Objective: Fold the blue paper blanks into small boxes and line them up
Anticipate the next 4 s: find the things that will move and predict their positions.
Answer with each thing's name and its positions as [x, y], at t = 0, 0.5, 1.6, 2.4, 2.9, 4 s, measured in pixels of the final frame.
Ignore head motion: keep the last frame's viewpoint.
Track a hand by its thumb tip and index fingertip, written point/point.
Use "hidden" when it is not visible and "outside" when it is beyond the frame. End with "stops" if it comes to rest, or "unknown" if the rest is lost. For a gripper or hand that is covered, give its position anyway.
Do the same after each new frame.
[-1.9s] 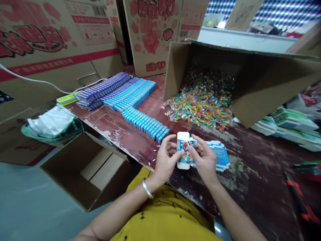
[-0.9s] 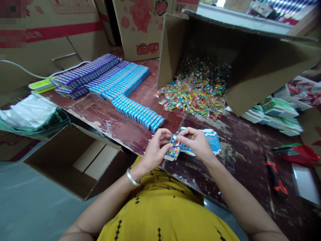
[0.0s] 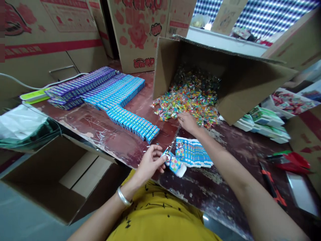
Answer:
small blue printed paper box: [174, 164] [164, 150] [170, 145] [170, 157] [169, 158] [157, 138]
left hand: [168, 156]/[163, 151] [165, 156]/[164, 150] [171, 152]/[166, 138] [172, 158]/[165, 146] [168, 160]/[168, 143] [181, 181]/[184, 168]
right hand: [180, 119]/[177, 119] [181, 112]/[180, 113] [176, 135]/[170, 136] [171, 146]/[173, 145] [170, 144]/[171, 147] [175, 135]/[173, 130]

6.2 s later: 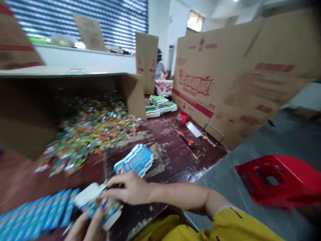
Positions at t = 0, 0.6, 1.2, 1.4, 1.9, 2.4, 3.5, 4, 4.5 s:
small blue printed paper box: [99, 204] [99, 226] [89, 238] [93, 236] [97, 239] [88, 222] [73, 225] [77, 240] outside
right hand: [102, 199]/[103, 192] [103, 203]/[104, 205] [94, 215]/[99, 206] [96, 209]/[104, 204] [102, 208]/[101, 207] [132, 133]/[133, 133] [95, 188]/[85, 189] [96, 203]/[99, 196] [90, 209]/[98, 202]

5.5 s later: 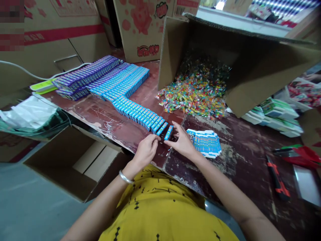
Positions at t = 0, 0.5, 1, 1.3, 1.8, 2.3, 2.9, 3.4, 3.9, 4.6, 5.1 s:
small blue printed paper box: hidden [190, 145] [194, 140] [193, 140] [183, 150] [183, 142] [180, 154] [179, 155] [177, 155] [179, 148] [179, 142]
clear packet of colorful candy: hidden hidden hidden hidden hidden hidden hidden hidden hidden [206, 110] [194, 121]
left hand: [158, 141]/[162, 141] [165, 148]/[170, 147] [193, 167]/[194, 157] [195, 154]/[189, 133] [188, 156]/[192, 147] [181, 144]/[175, 129] [180, 154]/[178, 143] [177, 155]/[178, 140] [176, 150]/[174, 141] [180, 154]/[180, 147] [179, 145]/[179, 141]
right hand: [166, 142]/[172, 122] [177, 130]/[179, 118] [197, 129]/[197, 130] [198, 129]/[198, 132] [189, 152]/[190, 149] [186, 142]/[186, 135] [185, 144]/[187, 143] [181, 143]/[184, 145] [177, 161]/[177, 142] [205, 107]/[205, 108] [204, 113]/[201, 115]

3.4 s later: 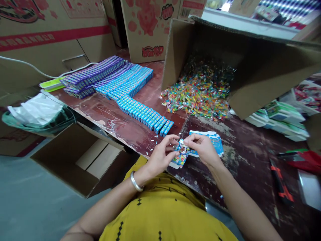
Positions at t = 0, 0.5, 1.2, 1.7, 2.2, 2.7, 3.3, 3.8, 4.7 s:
small blue printed paper box: [181, 154] [179, 154] [180, 147] [181, 142] [178, 142] [181, 140] [182, 150] [180, 150] [174, 136]
clear packet of colorful candy: hidden hidden [208, 111] [196, 121] [197, 116] hidden hidden hidden hidden
left hand: [179, 154]/[180, 140] [178, 149]/[176, 140] [182, 153]/[182, 146] [180, 145]/[181, 141] [178, 145]/[177, 141] [181, 145]/[180, 138] [185, 152]/[180, 140] [181, 154]/[179, 136] [160, 141]/[157, 132]
right hand: [183, 142]/[186, 144] [179, 160]/[179, 141] [208, 108]/[207, 109] [206, 113]/[203, 115] [203, 113]/[201, 115] [186, 130]/[184, 133] [186, 141]/[186, 139] [181, 139]/[183, 140] [171, 145]/[178, 127]

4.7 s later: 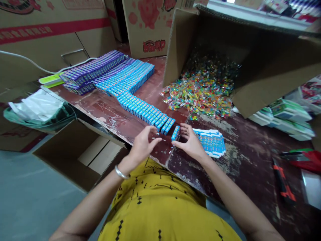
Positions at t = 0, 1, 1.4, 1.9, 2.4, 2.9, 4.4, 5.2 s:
small blue printed paper box: [176, 133] [171, 127] stops
small blue printed paper box: hidden [195, 138] [195, 138] [195, 138] [195, 138] [197, 139] [193, 145] [189, 156]
left hand: [161, 138]/[158, 129] [155, 129]/[168, 115] [160, 131]/[172, 118] [163, 132]/[172, 118] [191, 163]/[193, 147] [201, 177]/[201, 157] [194, 146]/[190, 137] [190, 155]/[185, 139]
right hand: [173, 142]/[180, 124] [166, 133]/[172, 114] [165, 132]/[172, 114] [165, 132]/[173, 113] [195, 124]/[192, 120] [200, 128]/[200, 128] [197, 145]/[198, 141] [194, 143]/[197, 142]

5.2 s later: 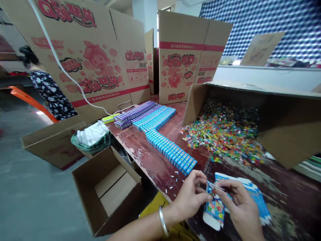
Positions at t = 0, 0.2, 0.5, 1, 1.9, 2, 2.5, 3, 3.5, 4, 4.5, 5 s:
small blue printed paper box: [215, 206] [211, 202] [216, 212] [215, 209] [212, 213] [210, 208] [206, 189] [207, 188] [207, 191] [210, 199] [209, 194] [204, 195]
left hand: [215, 205]/[207, 183] [210, 204]/[209, 184] [217, 214]/[216, 187] [210, 201]/[211, 184] [208, 212]/[209, 198] [207, 209]/[207, 201] [208, 193]/[207, 188] [208, 193]/[208, 185] [210, 195]/[206, 181] [212, 199]/[202, 181] [210, 196]/[207, 177] [206, 193]/[200, 181]
right hand: [218, 190]/[222, 189] [214, 189]/[217, 192] [217, 191]/[222, 201] [210, 216]/[212, 184] [224, 168]/[221, 163] [221, 161]/[218, 157] [219, 159]/[217, 152] [211, 180]/[207, 178] [212, 188]/[211, 183] [210, 184]/[213, 184] [208, 179]/[212, 184] [204, 213]/[201, 178]

